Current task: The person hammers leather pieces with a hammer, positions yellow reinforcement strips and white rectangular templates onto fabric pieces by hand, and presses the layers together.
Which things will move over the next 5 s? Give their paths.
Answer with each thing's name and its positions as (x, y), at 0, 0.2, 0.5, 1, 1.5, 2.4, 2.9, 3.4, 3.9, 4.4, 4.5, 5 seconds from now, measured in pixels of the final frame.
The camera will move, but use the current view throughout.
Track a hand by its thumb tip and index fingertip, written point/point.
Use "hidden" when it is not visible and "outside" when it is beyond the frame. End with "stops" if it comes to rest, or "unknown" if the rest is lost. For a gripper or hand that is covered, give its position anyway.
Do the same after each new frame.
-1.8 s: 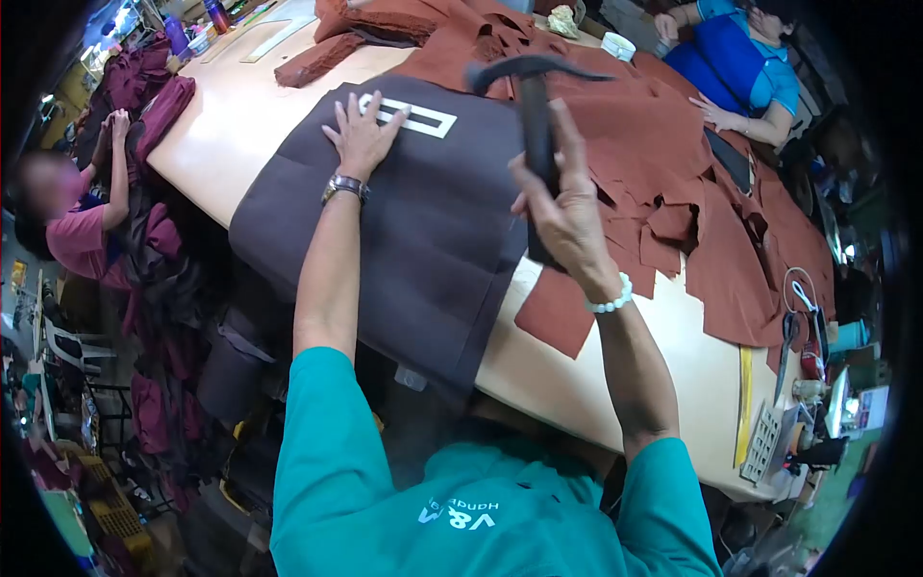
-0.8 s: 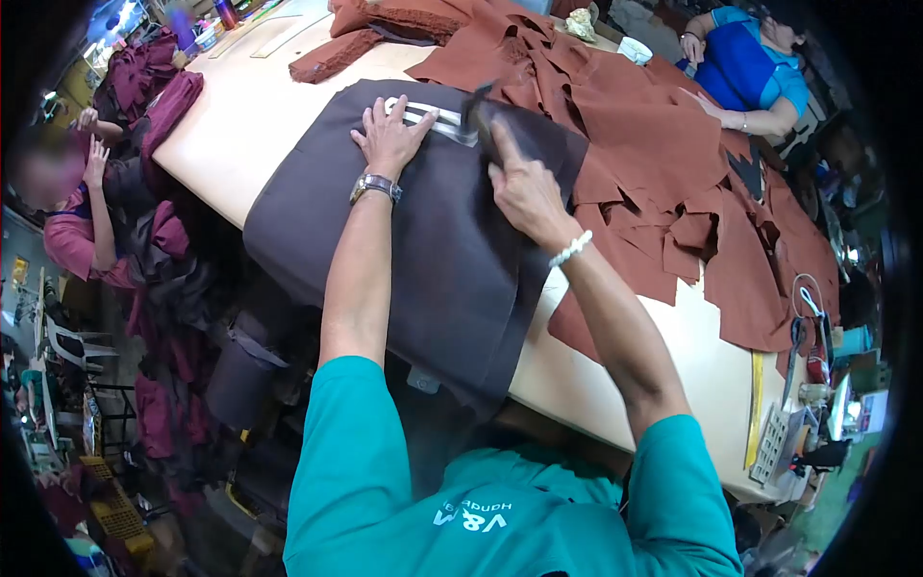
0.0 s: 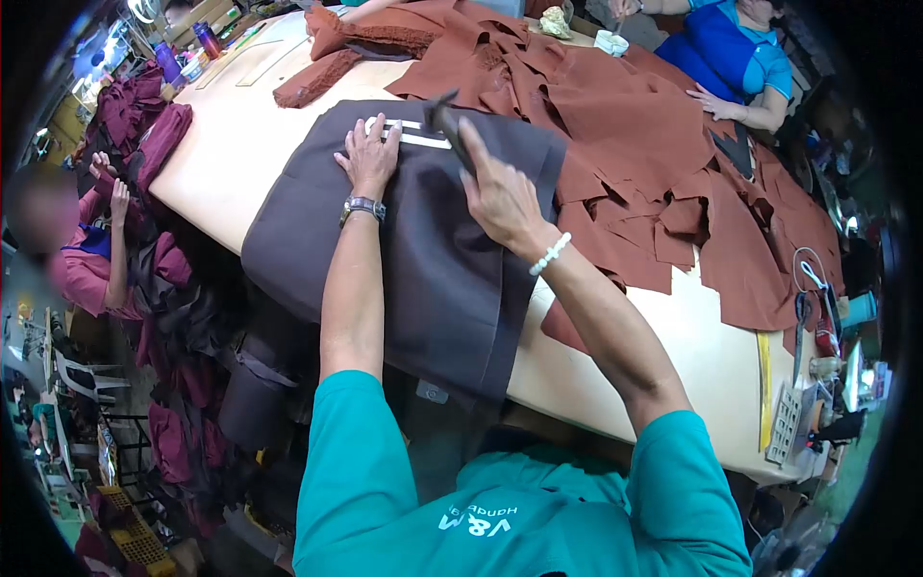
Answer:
hammer: (456, 136) (464, 125) (516, 114) (455, 228) (501, 243) stops
dark gray fabric panel: hidden hidden hidden hidden hidden (693, 531) (703, 539) (767, 491) (721, 390) (674, 411) (675, 407) (678, 384)
right hand: (466, 177)/(466, 121) (477, 174)/(478, 117) (516, 159)/(530, 118) (446, 218)/(448, 226) (567, 356)/(608, 304) (686, 561)/(685, 563) (723, 555)/(708, 559) (803, 482)/(819, 466) (786, 414)/(791, 394) (736, 459)/(752, 447) (754, 444)/(767, 437) (754, 407)/(770, 398)

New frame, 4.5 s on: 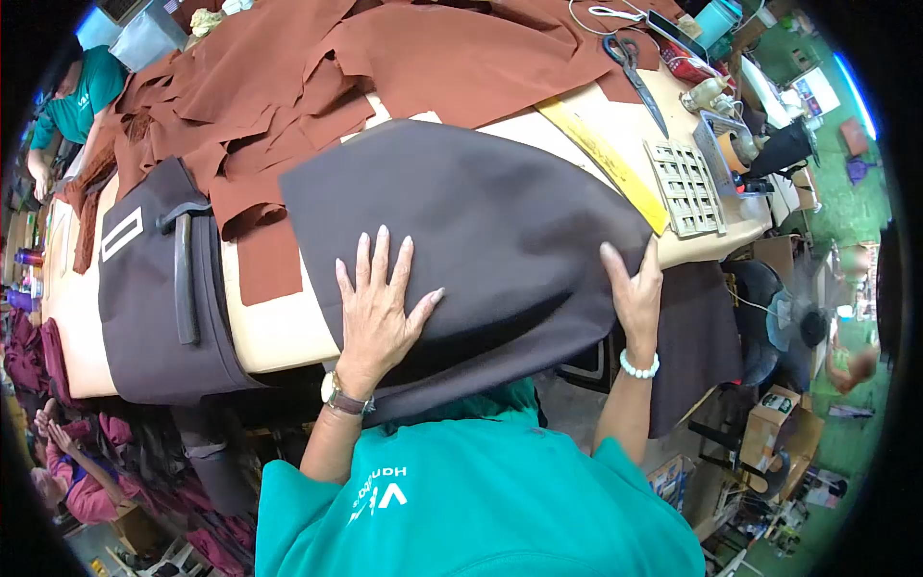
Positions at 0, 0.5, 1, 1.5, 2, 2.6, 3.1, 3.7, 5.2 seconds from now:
yellow strip: (606, 162) (606, 162) (606, 162) (606, 162) (606, 162) (592, 151) (583, 144) (635, 64) (447, 201)
dark gray fabric panel: (461, 263) (453, 233) (446, 237) (446, 237) (457, 259) stops
left hand: (434, 293)/(406, 239) (434, 300)/(406, 241) (430, 303)/(404, 246) (424, 308)/(392, 247) (423, 340)/(399, 283) unknown
right hand: (606, 244)/(636, 220) (589, 193)/(614, 168) (619, 198)/(641, 193) (610, 205)/(628, 166) (618, 279)/(635, 260) (591, 142)/(602, 132) (584, 145)/(599, 138) (682, 66)/(656, 47) (550, 213)/(556, 192)

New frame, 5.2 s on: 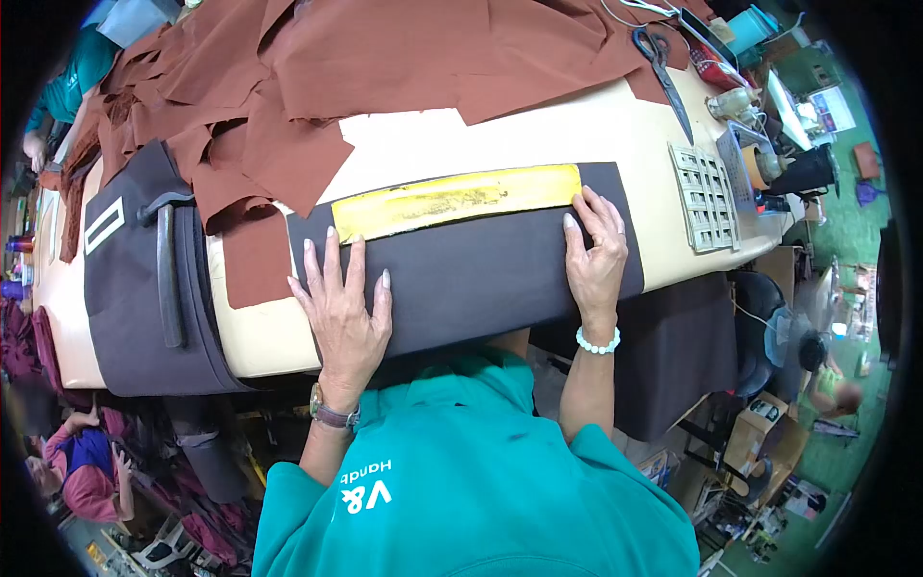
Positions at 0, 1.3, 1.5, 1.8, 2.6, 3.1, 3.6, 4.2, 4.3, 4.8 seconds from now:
yellow strip: (457, 199) (441, 202) (458, 195) (475, 191) (454, 197) (448, 199) (463, 193) (489, 194) stops
right hand: (569, 220)/(577, 197) (568, 220)/(577, 196) (570, 221)/(578, 198) (570, 221)/(578, 199) (568, 219)/(578, 196) (567, 220)/(579, 195) (565, 214)/(578, 189) (714, 164)/(715, 162) (708, 155)/(713, 157) (695, 152)/(704, 155)

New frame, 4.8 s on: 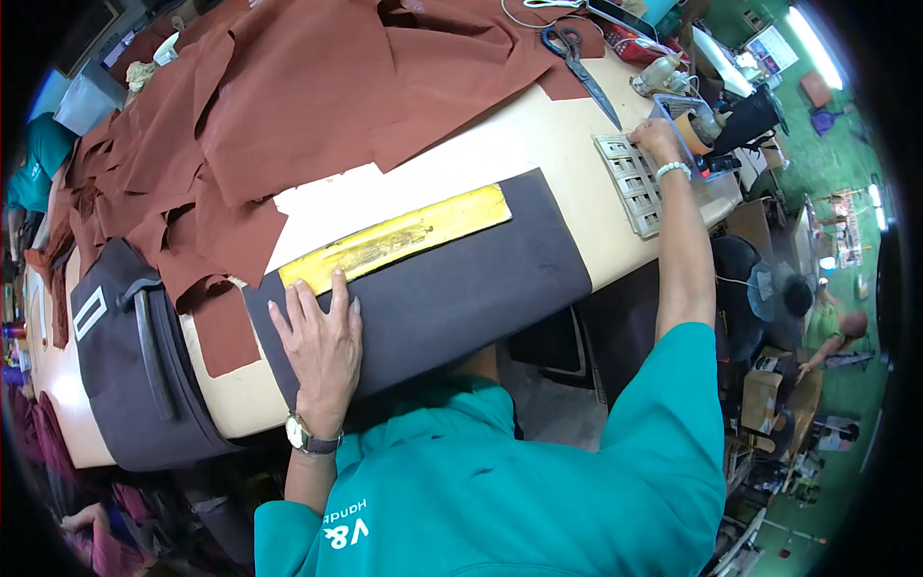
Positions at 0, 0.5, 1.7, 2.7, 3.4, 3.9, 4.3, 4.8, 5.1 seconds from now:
yellow strip: (397, 237) (396, 237) (383, 244) stops
white rectangular template: hidden hidden (581, 129) (412, 281) stops
left hand: (348, 306)/(334, 269) (350, 305)/(335, 271) (342, 297)/(333, 278) (331, 307)/(299, 237) (333, 311)/(304, 240) (336, 309)/(306, 242) (338, 339)/(354, 307) (321, 343)/(354, 308) (316, 355)/(342, 318)
right hand: (627, 136)/(638, 136) (624, 132)/(631, 136) (598, 127)/(585, 107) (462, 249)/(468, 215) (479, 255)/(493, 219) (474, 256)/(490, 222) (394, 294)/(403, 264) (395, 323)/(427, 248) (465, 277)/(499, 224)

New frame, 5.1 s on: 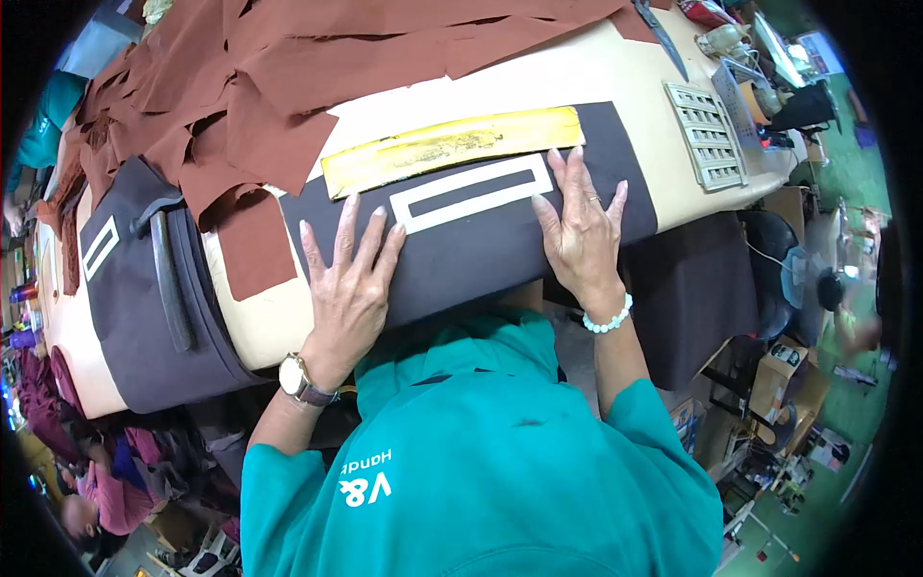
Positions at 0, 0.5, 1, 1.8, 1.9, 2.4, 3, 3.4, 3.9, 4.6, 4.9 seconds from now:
hammer: (166, 271) (166, 271) (166, 271) hidden hidden hidden (173, 191) (219, 230) (118, 361) (165, 263) (165, 268)
yellow strip: (453, 144) (475, 126) (575, 81) stops
dark gray fabric panel: (469, 234) (469, 234) (471, 226) (147, 352) (148, 342) (153, 312) (164, 304) (160, 301) stops
white rectangular template: (472, 192) (472, 192) (473, 197) (65, 335) (73, 307) (98, 245) stops
left hand: (363, 272)/(397, 230) (355, 273)/(345, 242) (339, 289)/(319, 266) (62, 409)/(38, 385) (66, 376)/(45, 351) (106, 242)/(86, 244) (119, 217)/(100, 222) unknown
right hand: (540, 195)/(579, 145) (538, 138)/(538, 112) (631, 172)/(650, 170) (132, 247)/(87, 213) (140, 240)/(104, 203) (156, 201)/(134, 166) (171, 206)/(143, 173) (189, 163)/(148, 125) (81, 299)/(49, 272) (149, 208)/(134, 172) (192, 231)/(168, 177)

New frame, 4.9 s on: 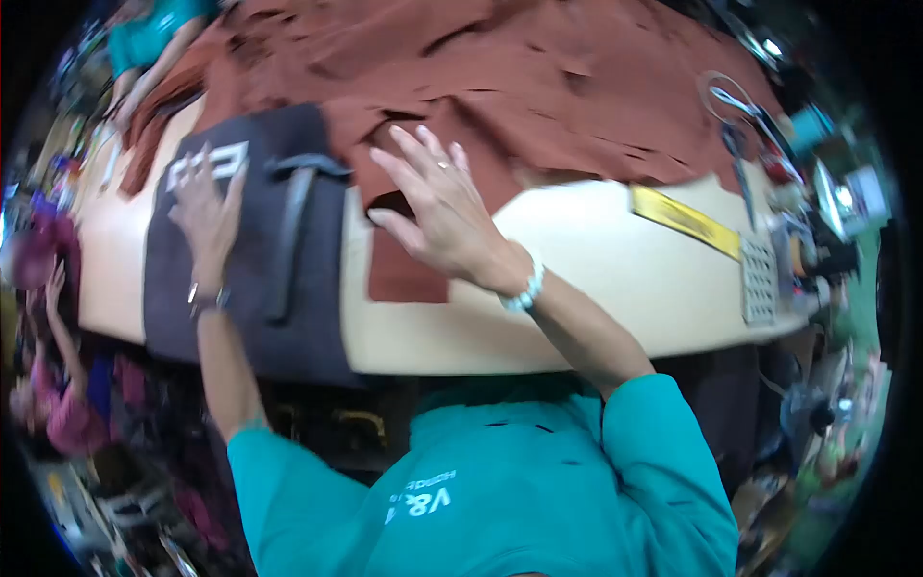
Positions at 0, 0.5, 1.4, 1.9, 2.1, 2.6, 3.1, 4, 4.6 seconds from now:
yellow strip: (687, 219) (687, 219) (687, 219) (687, 219) (687, 219) (687, 219) (692, 209) (600, 278) (598, 279)
dark gray fabric panel: (714, 389) (708, 402) (795, 302) (670, 286) (588, 300) (580, 316) (588, 315) (595, 326) (595, 326)
rust-brown leather piece: hidden hidden hidden hidden hidden hidden hidden (701, 191) (671, 194)
left hand: (239, 173)/(204, 148) (265, 237)/(232, 208) (711, 342)/(736, 278) (551, 400)/(558, 388) (627, 433)/(639, 382) (603, 386)/(612, 329) (614, 385)/(623, 331) (521, 314)/(512, 277) (516, 314)/(511, 277)
right hand: (381, 215)/(382, 149) (725, 426)/(716, 444) (866, 259)/(865, 240) (736, 320)/(740, 279) (661, 394)/(673, 350) (703, 247)/(707, 232) (704, 214)/(712, 213) (682, 284)/(698, 271) (675, 229)/(682, 206)

